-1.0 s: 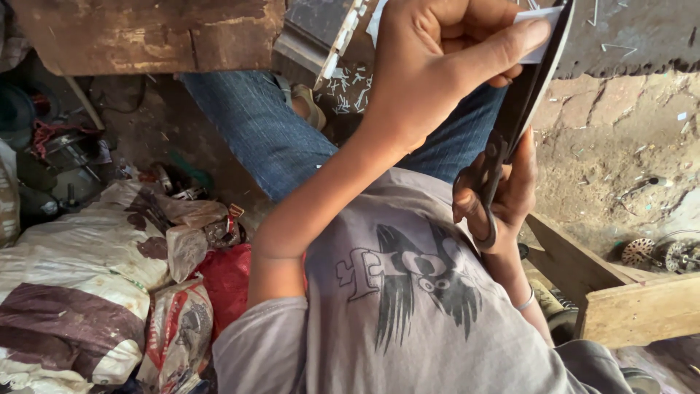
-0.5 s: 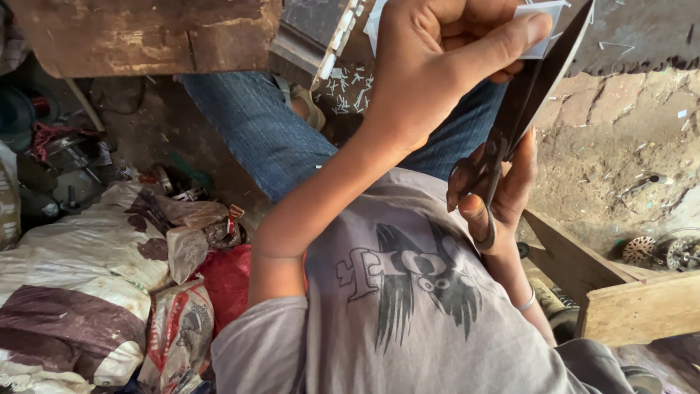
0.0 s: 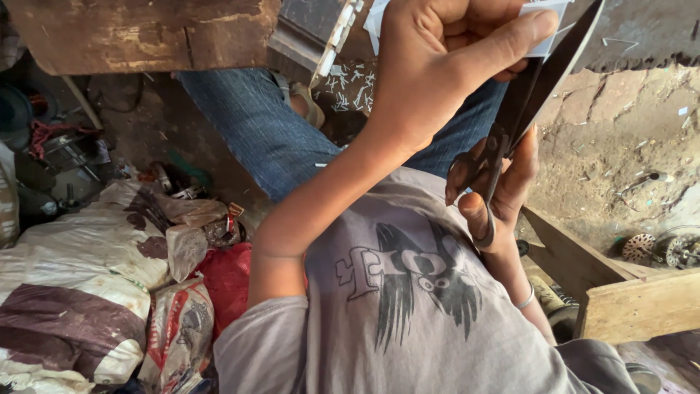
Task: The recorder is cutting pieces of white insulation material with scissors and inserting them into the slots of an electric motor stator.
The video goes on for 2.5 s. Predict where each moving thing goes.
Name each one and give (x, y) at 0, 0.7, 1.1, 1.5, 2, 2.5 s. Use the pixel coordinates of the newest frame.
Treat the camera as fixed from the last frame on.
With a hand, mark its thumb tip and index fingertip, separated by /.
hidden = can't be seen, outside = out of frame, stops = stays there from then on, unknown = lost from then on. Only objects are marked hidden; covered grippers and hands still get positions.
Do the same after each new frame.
large black scissors: (514, 118) (518, 123) (668, 32) (685, 36) stops
small white insulation piece: (544, 26) (551, 22) (555, 70) (525, 126) (498, 122) (476, 119)
left hand: (547, 21)/(532, 31) (545, 28)/(535, 32) (533, 71)/(537, 53) (501, 171)/(509, 150) (515, 163)/(490, 137) unknown
right hand: (469, 208)/(538, 138) (465, 185)/(542, 131) (660, 91)/(680, 50) (542, 134)/(546, 130) (494, 143)/(508, 151) (467, 130)/(495, 124)

